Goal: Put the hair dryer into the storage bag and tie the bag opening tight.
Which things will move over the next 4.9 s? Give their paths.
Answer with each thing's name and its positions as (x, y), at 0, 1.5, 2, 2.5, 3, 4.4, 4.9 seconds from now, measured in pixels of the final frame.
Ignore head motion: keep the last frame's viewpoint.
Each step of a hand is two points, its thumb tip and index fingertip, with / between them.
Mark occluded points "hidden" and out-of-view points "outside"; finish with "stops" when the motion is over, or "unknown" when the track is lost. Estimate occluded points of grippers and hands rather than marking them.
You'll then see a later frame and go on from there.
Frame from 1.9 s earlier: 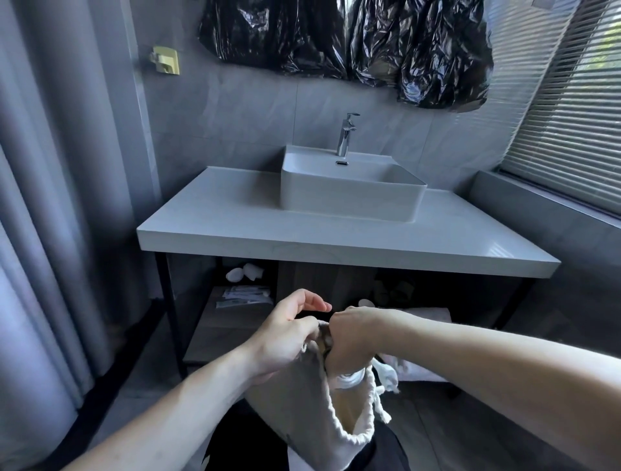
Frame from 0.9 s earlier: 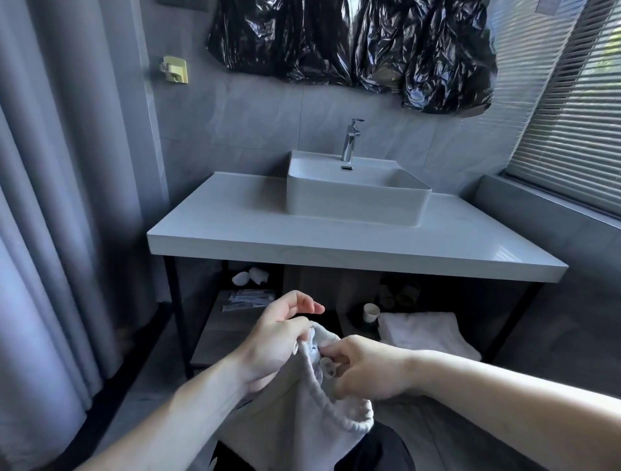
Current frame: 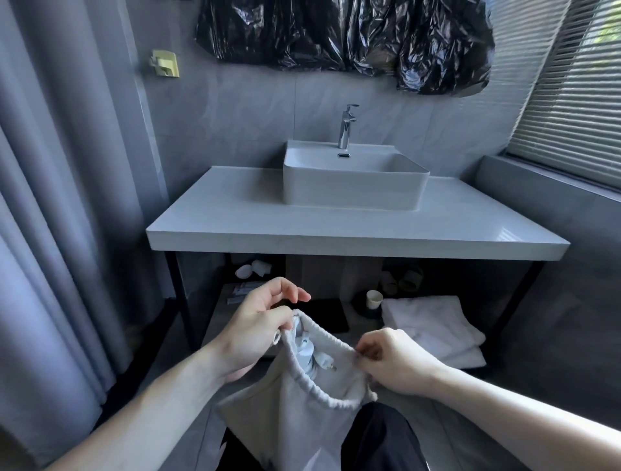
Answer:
beige drawstring storage bag: (301, 410) (347, 326) (343, 380) (333, 388) (331, 387) (330, 393) (328, 388)
left hand: (286, 324)/(294, 308) (307, 273)/(285, 278) (292, 316)/(267, 322) (272, 325)/(284, 311) (264, 306)/(264, 324) (233, 266)/(241, 287) (287, 322)/(299, 316)
right hand: (355, 356)/(353, 361) (423, 262)/(432, 289) (419, 299)/(430, 326) (415, 303)/(401, 321) (417, 302)/(406, 309) (349, 338)/(347, 315) (354, 330)/(346, 324)

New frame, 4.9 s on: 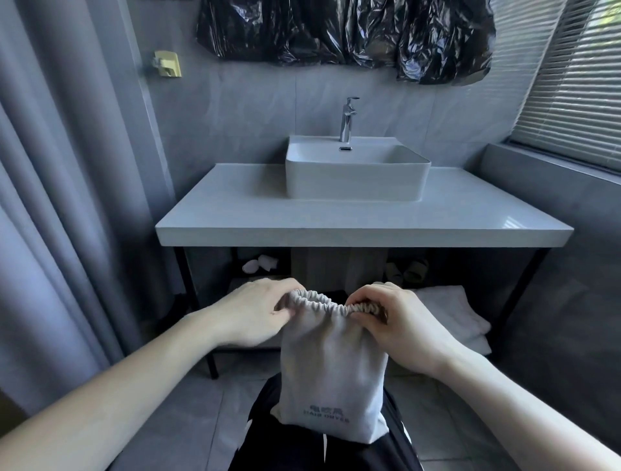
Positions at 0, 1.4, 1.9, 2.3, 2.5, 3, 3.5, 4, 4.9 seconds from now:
beige drawstring storage bag: (331, 369) (338, 337) (350, 378) (341, 386) (343, 391) (346, 381) (346, 359) (327, 397) (342, 387)
left hand: (291, 308)/(302, 302) (256, 256)/(229, 276) (265, 264)/(227, 286) (278, 269)/(242, 291) (292, 260)/(259, 284) (270, 258)/(242, 280) (246, 282)/(205, 300) (286, 306)/(291, 317) (292, 350)/(289, 357)
right hand: (355, 314)/(347, 308) (434, 270)/(434, 298) (459, 272)/(459, 306) (391, 295)/(388, 299) (330, 320)/(323, 302) (353, 314)/(365, 326) (373, 296)/(398, 324) (357, 302)/(368, 332) (355, 317)/(352, 317)

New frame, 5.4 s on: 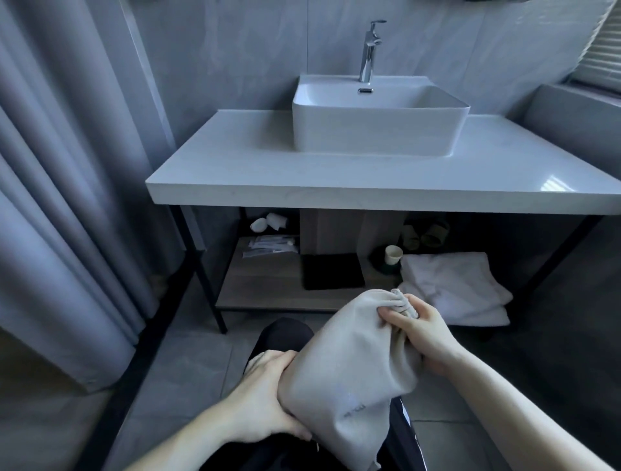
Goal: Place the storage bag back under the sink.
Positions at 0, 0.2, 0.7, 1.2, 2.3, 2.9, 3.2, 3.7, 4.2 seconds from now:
beige drawstring storage bag: (351, 371) (348, 344) (336, 289) (331, 282) (330, 271) (332, 270) stops
left hand: (313, 431)/(306, 358) (312, 385)/(309, 338) (301, 266)/(316, 278) (311, 265)/(311, 274) (314, 257)/(311, 263) (317, 275)/(305, 271) (317, 274)/(307, 268) (317, 283)/(319, 265) (311, 292)/(320, 272)
right hand: (377, 311)/(383, 313) (394, 291)/(392, 292) (381, 268)/(380, 268) (368, 272)/(366, 275) (358, 267)/(359, 262) (362, 273)/(364, 275) (360, 264)/(363, 264) (353, 281)/(357, 274) (352, 292)/(357, 275)

